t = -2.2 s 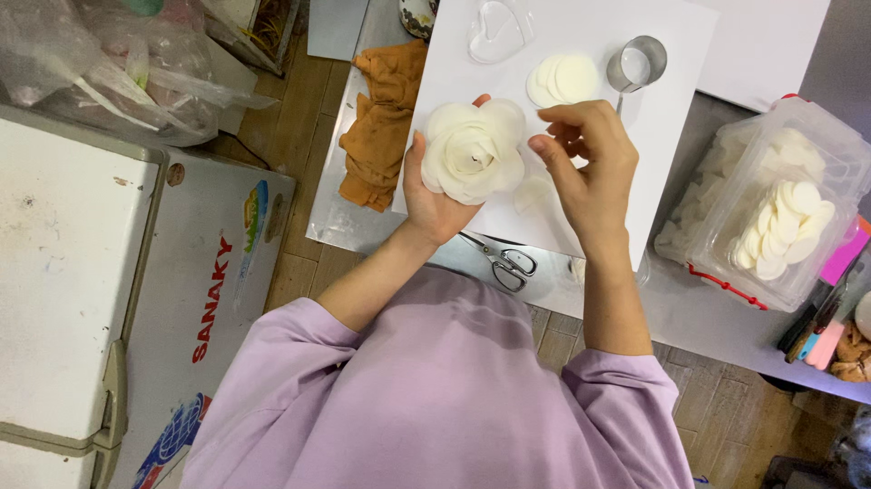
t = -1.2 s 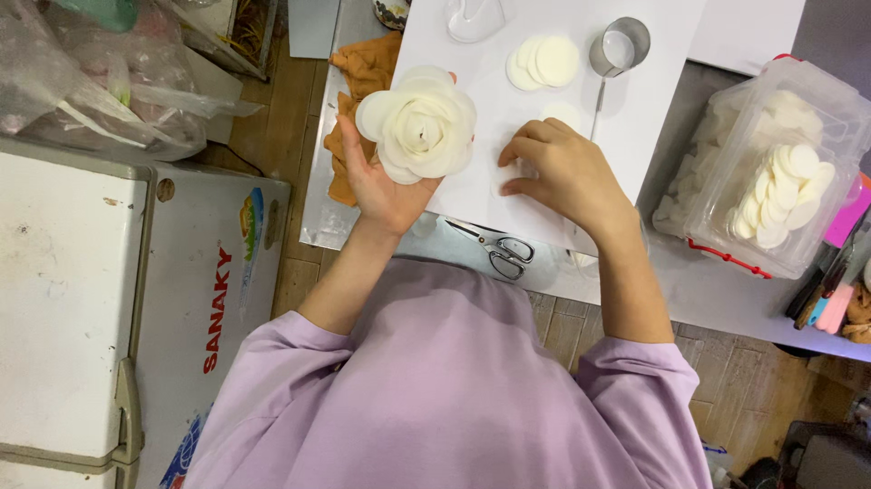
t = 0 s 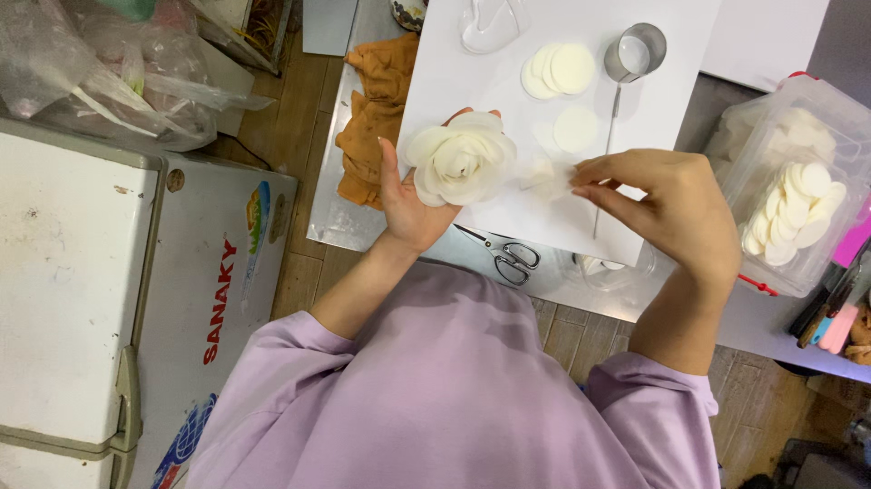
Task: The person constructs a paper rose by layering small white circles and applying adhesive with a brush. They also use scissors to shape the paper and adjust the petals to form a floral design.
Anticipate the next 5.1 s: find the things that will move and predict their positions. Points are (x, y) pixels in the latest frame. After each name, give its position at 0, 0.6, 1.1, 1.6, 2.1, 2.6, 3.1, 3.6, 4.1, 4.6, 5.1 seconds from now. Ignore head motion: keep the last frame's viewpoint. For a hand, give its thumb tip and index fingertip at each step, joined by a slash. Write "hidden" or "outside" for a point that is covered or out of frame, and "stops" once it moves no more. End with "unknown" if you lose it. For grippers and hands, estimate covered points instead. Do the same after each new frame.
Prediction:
white paper rose: (460, 162) (473, 143) (324, 142) (301, 192) (415, 198) (497, 206) (508, 207) (474, 203) (428, 199) (409, 188) (449, 199)
white paper half-circle petal: (555, 181) (501, 209) (428, 222) (398, 179) (523, 217) (536, 198) (527, 210) hidden hidden hidden hidden
left hand: (377, 135)/(472, 110) (399, 132)/(471, 112) (240, 156)/(315, 97) (222, 213)/(281, 144) (332, 194)/(415, 149) (418, 193)/(505, 155) (444, 201)/(515, 158) (402, 190)/(479, 154) (332, 166)/(435, 145) (331, 153)/(421, 134) (378, 175)/(458, 150)
right hand: (581, 186)/(580, 173) (516, 198)/(523, 190) (444, 282)/(439, 269) (411, 214)/(401, 188) (538, 210)/(560, 202) (551, 194)/(554, 195) (543, 210)/(536, 199) (523, 200)/(508, 186) (469, 170)/(456, 150) (544, 194)/(559, 177) (542, 200)/(550, 171)

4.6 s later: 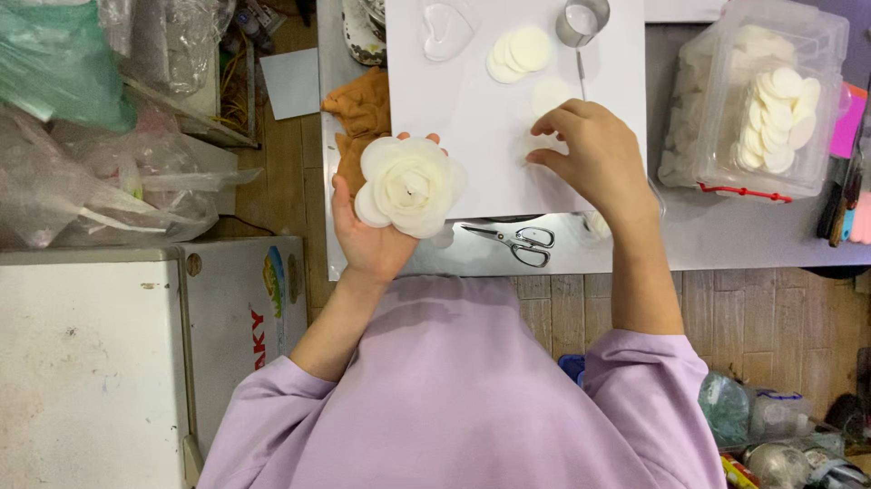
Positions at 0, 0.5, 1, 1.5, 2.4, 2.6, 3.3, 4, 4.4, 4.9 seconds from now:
white paper rose: (410, 186) (448, 187) (476, 187) (502, 186) (513, 196) (503, 195) (507, 179) (504, 183) (508, 189) (499, 184)
white paper half-circle petal: hidden (534, 148) (545, 146) (578, 154) (537, 177) (525, 181) hidden hidden hidden hidden
left hand: (331, 173)/(406, 134) (379, 181)/(443, 141) (410, 191)/(464, 141) (437, 189)/(492, 139) (467, 204)/(514, 146) (449, 201)/(497, 142) (464, 191)/(487, 160) (488, 183)/(491, 147) (506, 188)/(508, 152) (483, 185)/(490, 148)
right hand: (533, 158)/(542, 137) (532, 165)/(532, 136) (544, 153)/(544, 130) (572, 153)/(574, 132) (539, 180)/(535, 171) (535, 181)/(529, 168) (542, 154)/(532, 130) (524, 174)/(521, 158) (529, 175)/(529, 163) (573, 134)/(582, 119)

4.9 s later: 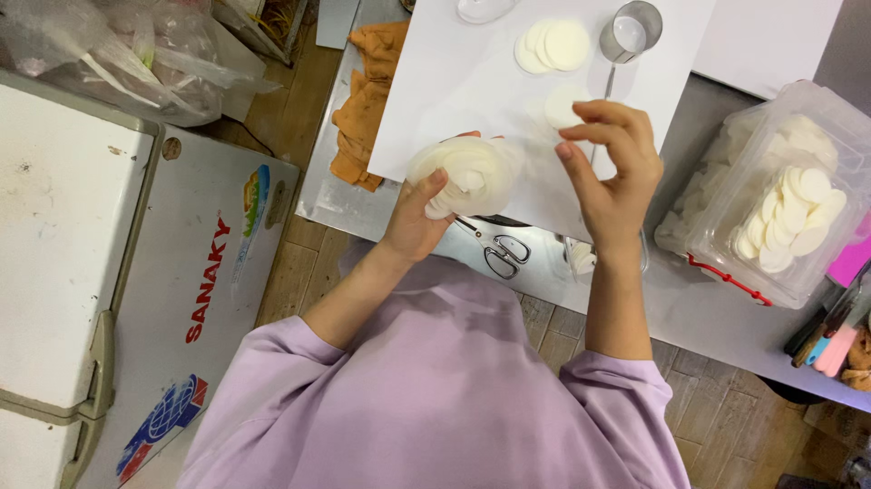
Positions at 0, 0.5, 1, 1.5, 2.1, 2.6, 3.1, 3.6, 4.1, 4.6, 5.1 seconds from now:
white paper rose: (464, 177) (465, 176) (461, 161) (469, 164) (471, 174) (466, 181) (452, 156) (469, 166) (456, 155) (468, 171) (468, 183)
white paper half-circle petal: hidden (532, 155) (533, 149) (511, 163) (497, 158) (480, 159) hidden hidden hidden hidden hidden
white paper half-circle petal: hidden hidden hidden hidden hidden hidden hidden hidden (527, 146) (493, 158) (487, 163)
left hand: (443, 169)/(472, 139) (417, 155)/(474, 136) (376, 144)/(459, 123) (387, 149)/(474, 125) (398, 156)/(483, 129) (402, 164)/(486, 134) (366, 146)/(449, 108) (406, 154)/(466, 142) (391, 149)/(446, 127) (422, 176)/(468, 127) (453, 193)/(483, 142)
right hand: (550, 149)/(563, 137) (524, 169)/(546, 154) (531, 169)/(549, 135) (534, 159)/(548, 151) (506, 158)/(512, 154) (493, 170)/(489, 154) (510, 161)/(519, 128) (525, 136)/(529, 118) (530, 153)/(548, 138) (510, 161)/(511, 155) (499, 170)/(495, 159)

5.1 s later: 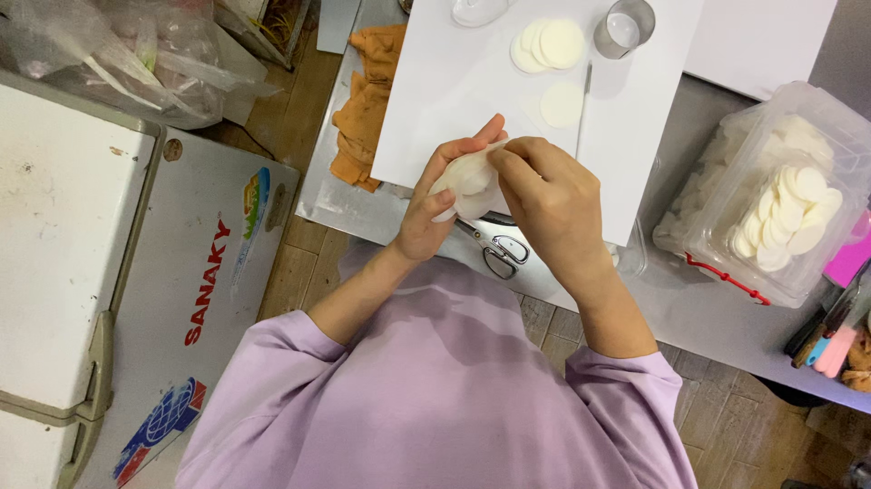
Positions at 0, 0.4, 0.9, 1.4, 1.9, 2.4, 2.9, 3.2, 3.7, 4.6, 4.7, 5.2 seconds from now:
white paper rose: (468, 181) (467, 177) (460, 161) (465, 171) (448, 156) (467, 160) (476, 161) (479, 162) (476, 165) (466, 169) stops
white paper half-circle petal: hidden hidden (533, 107) (533, 107) (533, 107) (531, 109) (544, 123) (523, 144) (498, 150) (486, 151) stops
left hand: (454, 191)/(483, 140) (448, 193)/(479, 136) (403, 159)/(450, 101) (413, 171)/(471, 135) (395, 151)/(452, 110) (414, 154)/(475, 118) (423, 159)/(483, 124) (428, 166)/(480, 133) (431, 166)/(481, 137) (453, 177)/(475, 125) (464, 189)/(479, 123) (465, 192)/(483, 122)
right hand: (499, 168)/(495, 157) (492, 168)/(493, 158) (505, 169)/(511, 132) (545, 113)/(550, 99) (527, 133)/(545, 95) (532, 122)/(555, 108) (558, 124)/(551, 99) (532, 146)/(548, 139) (506, 149)/(516, 144) (497, 154)/(499, 146) (492, 157)/(494, 147) (491, 161)/(492, 151)

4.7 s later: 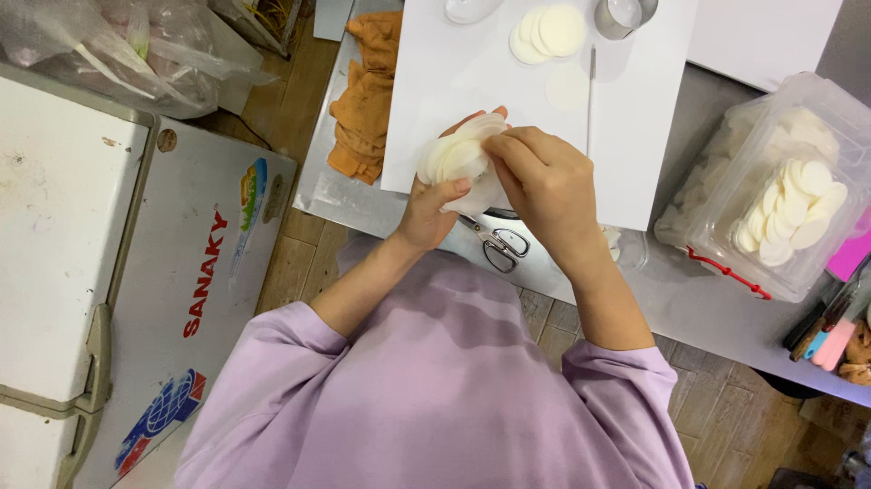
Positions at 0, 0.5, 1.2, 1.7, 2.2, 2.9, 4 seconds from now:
white paper rose: (463, 164) (462, 166) (468, 161) (486, 161) (422, 118) (452, 134) (472, 114)
metal scissors: (495, 242) (495, 242) (495, 242) (495, 242) (495, 242) (495, 242) (478, 241)
white paper circle: (569, 88) (569, 88) (569, 88) (569, 88) (569, 88) (554, 115) (571, 130)
left hand: (464, 184)/(480, 117) (465, 188)/(483, 116) (437, 171)/(482, 111) (453, 151)/(472, 123) (377, 119)/(403, 93) (447, 155)/(434, 91) (535, 128)/(566, 104)
right hand: (493, 152)/(494, 142) (491, 156)/(492, 146) (497, 187)/(504, 147) (501, 185)/(509, 146) (573, 134)/(588, 113) (551, 130)/(569, 96) (488, 251)/(492, 226)

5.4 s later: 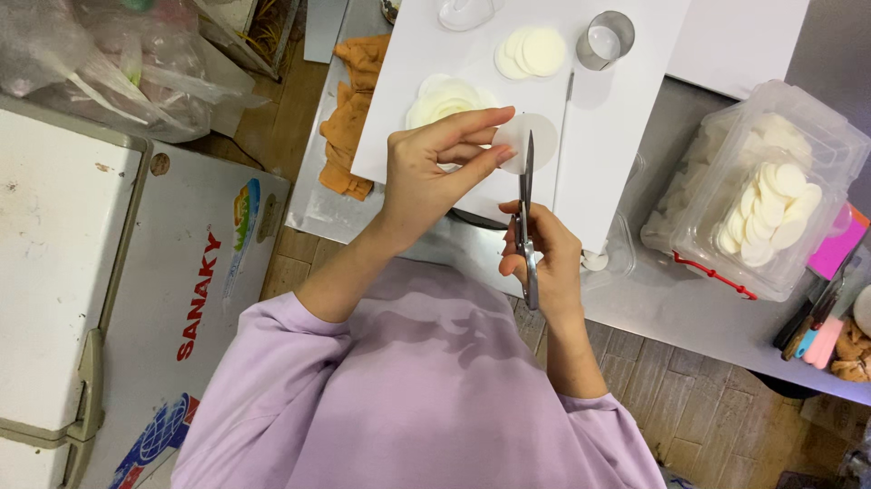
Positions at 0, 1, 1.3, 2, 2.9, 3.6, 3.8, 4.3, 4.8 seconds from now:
white paper rose: (446, 106) (446, 106) (446, 106) (446, 106) (453, 144) (444, 144) (436, 151) (447, 179) (442, 197)
metal scissors: (527, 224) (516, 242) (486, 260) (457, 258) stops
white paper circle: (524, 143) (467, 120) (427, 110) (467, 185) hidden (450, 220) (451, 226) (520, 175) (483, 166)
left hand: (504, 152)/(505, 109) (464, 124)/(462, 100) (422, 119)/(415, 112) (458, 181)/(454, 152) (435, 149)/(427, 99) (399, 129)/(441, 92) (397, 122)/(454, 100) (428, 139)/(476, 105) (419, 146)/(499, 144)
right hand: (499, 266)/(505, 210) (488, 266)/(497, 232) (498, 282)/(492, 259) (463, 249)/(458, 242) (494, 179)/(495, 175) (464, 218)/(466, 213) (464, 226)/(467, 220) (540, 171)/(544, 167) (499, 174)/(499, 166)

